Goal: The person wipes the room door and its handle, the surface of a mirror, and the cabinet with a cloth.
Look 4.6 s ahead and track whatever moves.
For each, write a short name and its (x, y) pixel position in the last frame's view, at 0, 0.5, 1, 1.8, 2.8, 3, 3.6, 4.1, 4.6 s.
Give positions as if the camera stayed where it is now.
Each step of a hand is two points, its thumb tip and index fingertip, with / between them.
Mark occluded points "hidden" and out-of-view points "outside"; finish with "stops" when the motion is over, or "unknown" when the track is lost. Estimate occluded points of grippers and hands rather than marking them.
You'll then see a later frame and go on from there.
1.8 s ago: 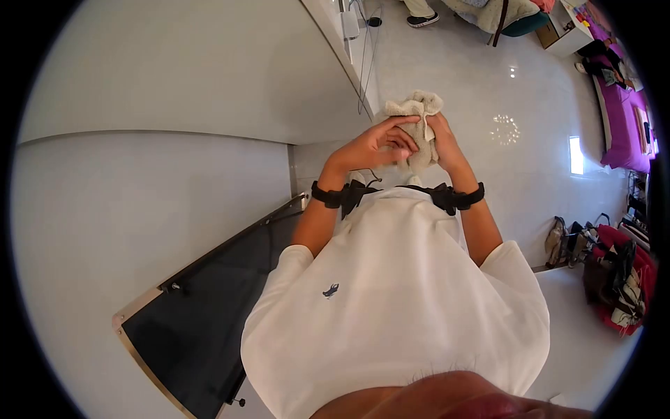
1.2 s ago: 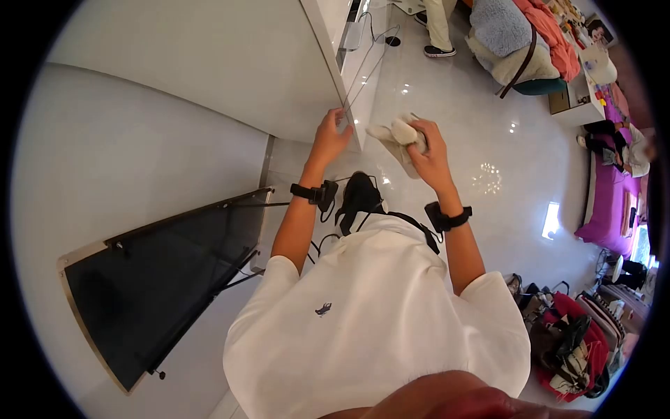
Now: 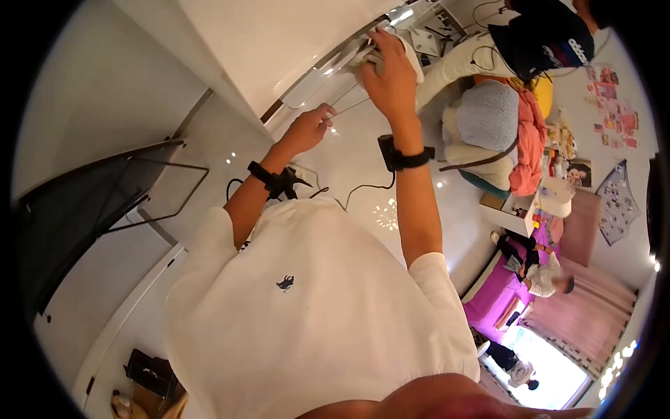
cream cleaning cloth: (385, 57) (369, 78) (346, 87) (299, 266) (310, 389) (293, 404) outside outside outside
left hand: (321, 126)/(332, 114) (313, 129)/(313, 110) (306, 139)/(295, 117) (314, 274)/(291, 260) (333, 397)/(325, 404) (315, 410)/(313, 416) outside outside outside
right hand: (371, 64)/(373, 36) (377, 79)/(387, 59) (350, 72)/(347, 51) (327, 267)/(314, 251) (312, 372)/(297, 374) (280, 393)/(275, 392) outside outside (223, 417)/outside

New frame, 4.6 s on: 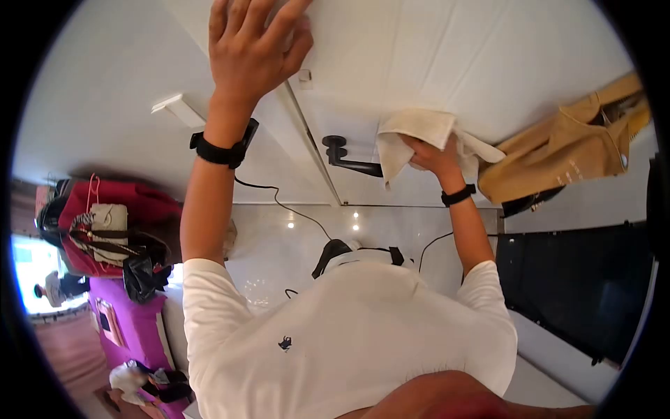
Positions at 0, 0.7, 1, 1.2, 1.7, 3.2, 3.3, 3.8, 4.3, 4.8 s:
cream cleaning cloth: (424, 136) (417, 146) (431, 154) (425, 124) (409, 138) (269, 127) (278, 137) (286, 110) (254, 109) (242, 103)
left hand: (289, 18)/outside (290, 24)/outside (300, 22)/outside (298, 21)/outside (303, 21)/outside (270, 135)/(261, 112) (275, 140)/(264, 119) (304, 165)/(297, 140) (283, 139)/(268, 114) (277, 152)/(263, 118)
right hand: (412, 145)/(396, 130) (404, 147)/(415, 127) (420, 156)/(432, 138) (410, 121)/(442, 93) (406, 137)/(412, 112) (274, 137)/(285, 103) (282, 141)/(291, 113) (298, 105)/(298, 87) (257, 129)/(253, 105) (236, 118)/(248, 103)

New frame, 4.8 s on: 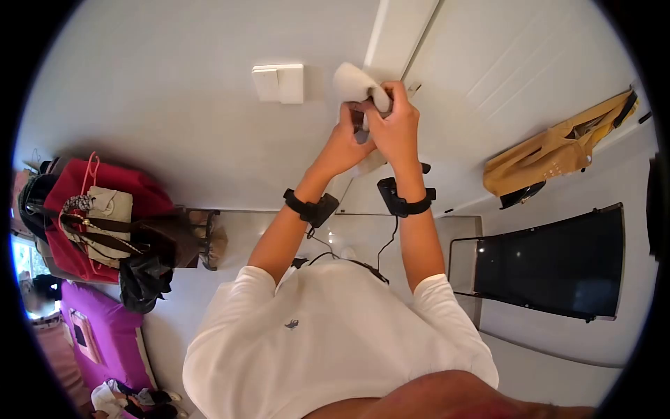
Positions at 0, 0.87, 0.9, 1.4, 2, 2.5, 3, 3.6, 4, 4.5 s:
cream cleaning cloth: (361, 92) (356, 139) (357, 137) (354, 161) (359, 170) (350, 184) (355, 162) (347, 168) (357, 188) (346, 176)
left hand: (378, 139)/(362, 110) (367, 140)/(364, 135) (366, 138)/(363, 134) (360, 159)/(347, 168) (363, 166)/(362, 169) (353, 185)/(351, 185) (358, 165)/(336, 159) (362, 168)/(345, 165) (361, 176)/(348, 180) (353, 168)/(344, 173)
right hand: (368, 103)/(383, 94) (401, 157)/(407, 150) (402, 157)/(408, 151) (387, 163)/(400, 165) (389, 165)/(400, 168) (384, 164)/(397, 169) (386, 160)/(396, 170) (383, 164)/(391, 172) (381, 164)/(395, 162) (383, 158)/(391, 158)

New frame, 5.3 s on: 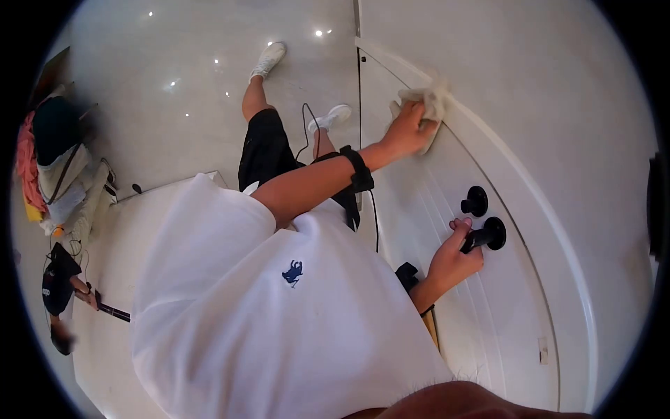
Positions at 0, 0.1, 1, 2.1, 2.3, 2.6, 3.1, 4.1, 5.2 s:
cream cleaning cloth: (423, 107) (431, 111) (432, 109) (379, 58) (379, 61) (396, 71) (391, 84) (522, 224) (520, 361)
left hand: (431, 120)/(427, 96) (433, 131)/(433, 101) (430, 124)/(435, 93) (386, 75)/(385, 61) (381, 69)/(380, 56) (397, 83)/(396, 64) (400, 102)/(399, 78) (502, 240)/(557, 201) (511, 351)/(546, 354)
right hand: (468, 217)/(457, 222) (467, 217)/(457, 223) (469, 228)/(458, 234) (483, 232)/(472, 236) (486, 234)/(478, 237) (480, 233)/(470, 239) (485, 232)/(480, 237) (468, 241)/(466, 249) (500, 368)/(501, 381)

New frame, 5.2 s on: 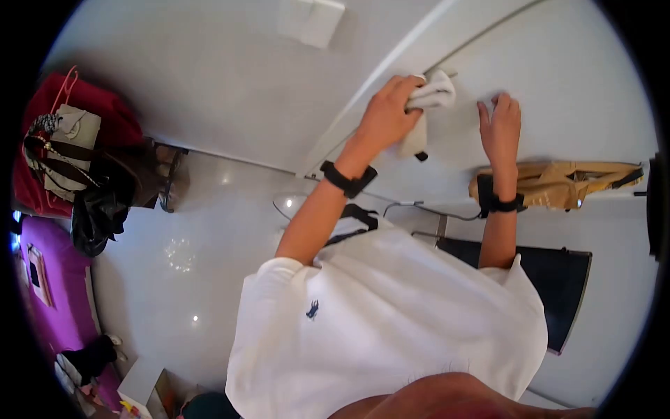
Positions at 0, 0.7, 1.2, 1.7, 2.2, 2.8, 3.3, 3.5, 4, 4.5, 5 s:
cream cleaning cloth: (427, 102) (425, 151) (517, 155) (437, 168) (440, 163) (446, 195) (442, 191) (445, 197) (486, 199) (527, 202) (562, 203)
left hand: (417, 112)/(418, 83) (434, 163)/(434, 130) (431, 166)/(448, 144) (410, 156)/(416, 149) (410, 153)/(417, 146) (431, 176)/(443, 162) (440, 203)/(447, 189) (455, 216)/(460, 204) (466, 231)/(469, 227) (530, 219)/(527, 206) (555, 213)/(554, 203)
right hand: (480, 104)/(494, 100) (424, 155)/(433, 130) (528, 156)/(540, 168) (430, 165)/(440, 164) (456, 152)/(452, 151) (454, 184)/(457, 183) (449, 192)/(453, 181) (464, 200)/(468, 190) (486, 201)/(484, 196) (537, 196)/(533, 203) (562, 205)/(566, 202)

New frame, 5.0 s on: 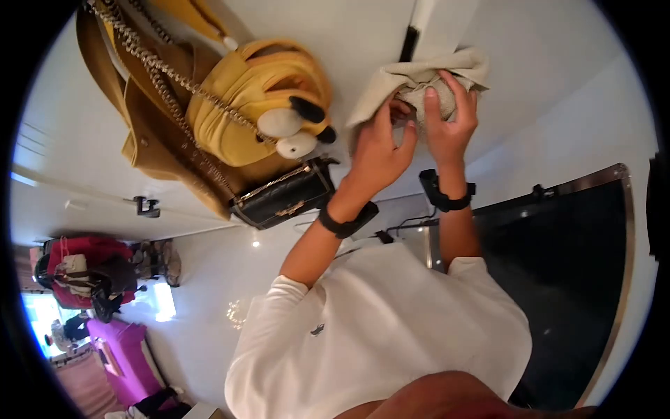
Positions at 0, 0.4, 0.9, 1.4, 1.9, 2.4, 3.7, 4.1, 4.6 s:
cream cleaning cloth: (421, 86) (435, 78) (428, 79) (408, 107) (392, 128) (387, 133) (392, 43) (419, 42) (414, 108)
left hand: (414, 126)/(399, 104) (410, 111)/(404, 97) (395, 122)/(393, 113) (391, 123)/(386, 103) (394, 142)/(393, 122) (394, 149)/(390, 124) (426, 78)/(423, 46) (431, 74)/(430, 48) (437, 136)/(434, 109)
right hand: (422, 91)/(433, 77) (423, 88)/(445, 58) (403, 100)/(424, 72) (416, 106)/(440, 95) (400, 138)/(404, 138) (390, 150)/(385, 154) (411, 105)/(407, 106) (399, 117)/(401, 104) (405, 131)/(421, 111)

